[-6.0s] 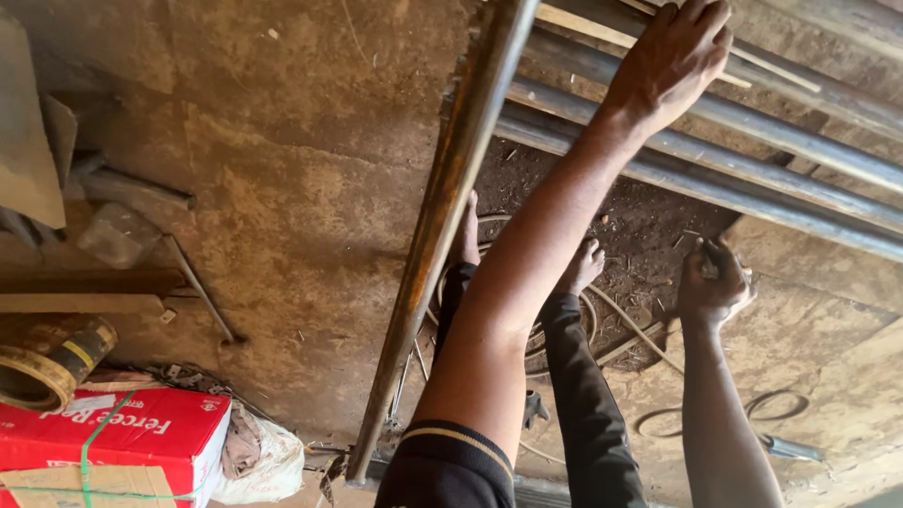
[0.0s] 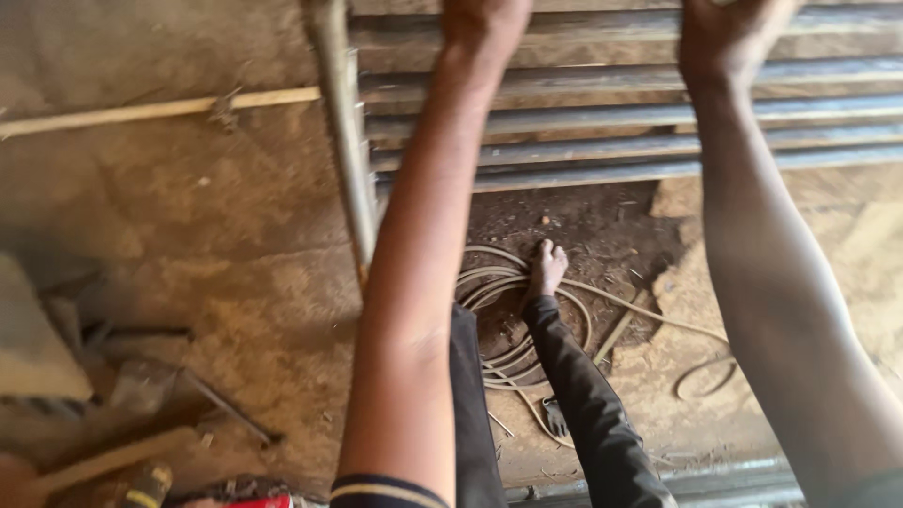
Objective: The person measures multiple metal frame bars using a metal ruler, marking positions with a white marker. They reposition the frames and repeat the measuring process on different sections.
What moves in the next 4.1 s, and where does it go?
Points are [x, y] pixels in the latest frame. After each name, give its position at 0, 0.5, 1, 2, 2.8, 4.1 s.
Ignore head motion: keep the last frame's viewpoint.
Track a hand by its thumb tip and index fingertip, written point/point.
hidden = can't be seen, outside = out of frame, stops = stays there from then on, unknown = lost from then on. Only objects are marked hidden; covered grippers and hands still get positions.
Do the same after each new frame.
metal ruler: hidden hidden hidden outside outside [460, 478]
white marker: hidden hidden hidden [750, 403] outside [594, 476]

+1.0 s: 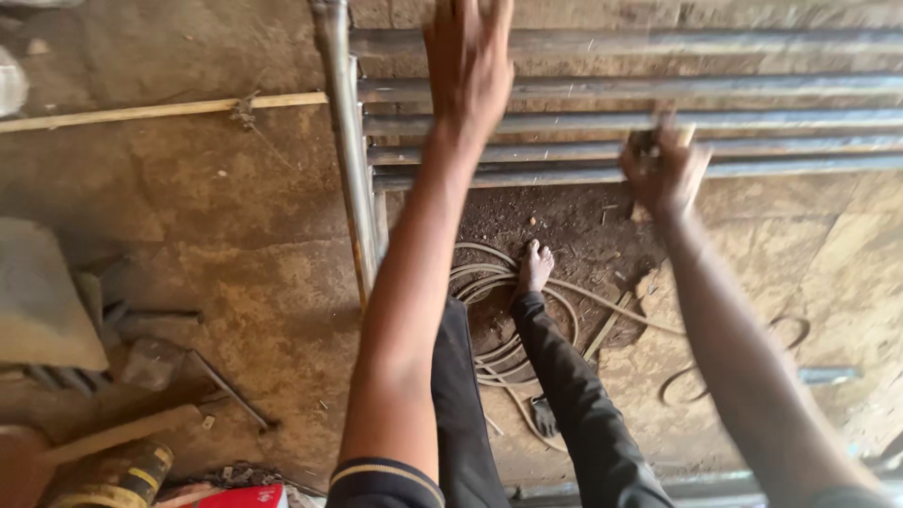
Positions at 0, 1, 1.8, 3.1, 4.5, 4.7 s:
metal ruler: hidden outside outside [451, 477] outside outside
white marker: hidden [702, 381] outside [578, 473] outside outside
left hand: [492, 27]/outside outside outside [464, 475]/[452, 483] outside outside
right hand: [632, 113]/[638, 94] [648, 392]/[655, 369] outside [580, 479]/[581, 468] outside outside

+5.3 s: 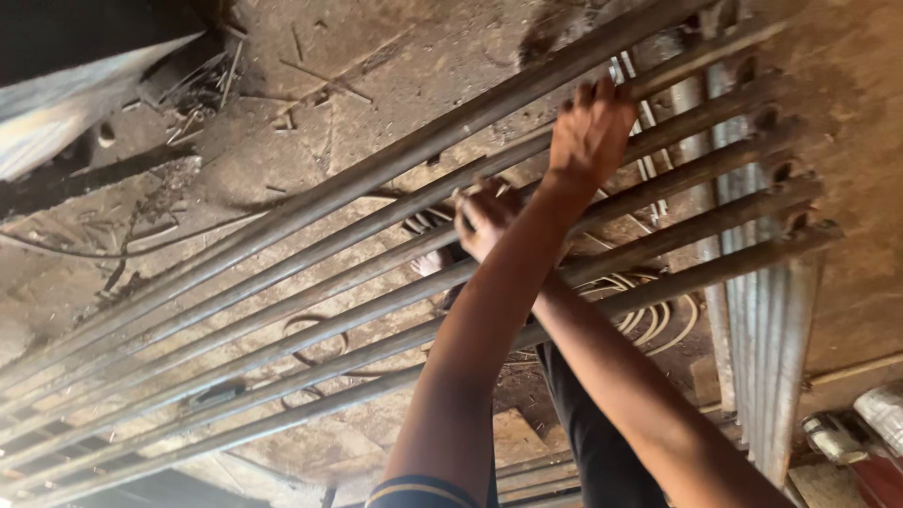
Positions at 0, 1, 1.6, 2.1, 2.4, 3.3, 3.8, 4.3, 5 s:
metal ruler: [632, 82] [611, 98] [630, 94] [604, 101] [607, 96] [638, 152] [644, 147] [633, 152] [644, 203]
white marker: [459, 196] [459, 218] [471, 191] [481, 169] [503, 163] [482, 249] [501, 221] [504, 216] hidden
left hand: [606, 103]/[627, 66] [598, 129]/[607, 81] [615, 124]/[625, 98] [601, 130]/[634, 103] [603, 115]/[621, 92] [628, 167]/[620, 139] [629, 176]/[628, 153] [622, 190]/[649, 153] [642, 226]/[641, 196]
right hand: [452, 197]/[452, 187] [450, 223]/[450, 202] [476, 185]/[481, 173] [483, 175]/[480, 161] [476, 188]/[479, 178] [474, 250]/[477, 231] [492, 232]/[493, 213] [501, 218]/[501, 205] [501, 275]/[503, 261]

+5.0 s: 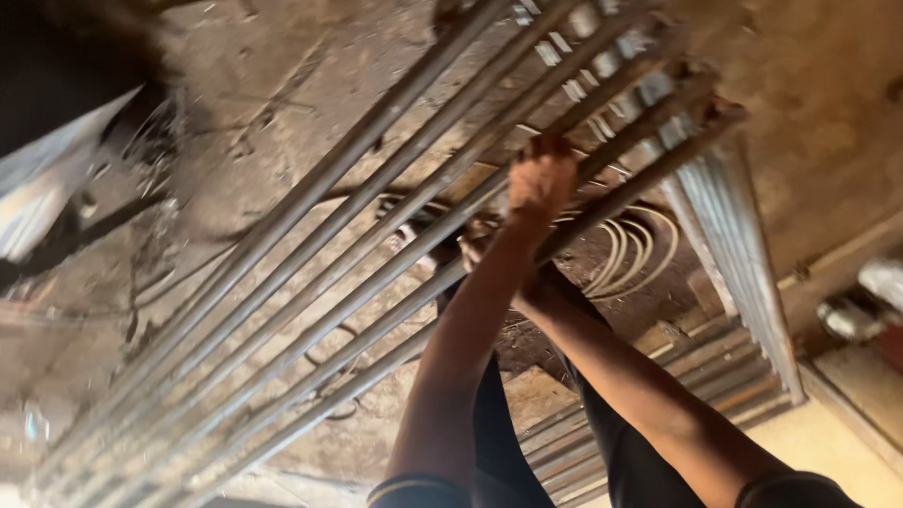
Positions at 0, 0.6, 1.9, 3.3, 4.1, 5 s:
metal ruler: [567, 130] [573, 123] [573, 130] [606, 168] [613, 165] [600, 166]
left hand: [571, 152]/[564, 125] [570, 140]/[561, 121] [579, 144]/[569, 123] [598, 194]/[589, 171] [600, 187]/[599, 157] [608, 201]/[594, 175]
right hand: [460, 231]/[458, 218] [470, 248]/[469, 236] [471, 225]/[470, 205] [503, 267]/[501, 263] [496, 252]/[492, 243] [529, 303]/[529, 292]

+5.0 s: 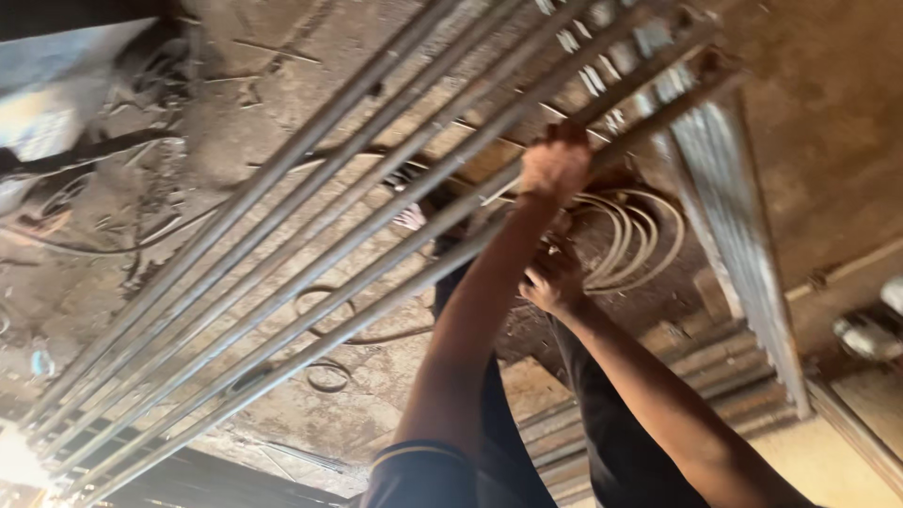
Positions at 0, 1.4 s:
metal ruler: [590, 120] [626, 139]
left hand: [596, 156]/[584, 131] [613, 168]/[617, 141]
right hand: [512, 261]/[512, 249] [511, 243]/[508, 225]

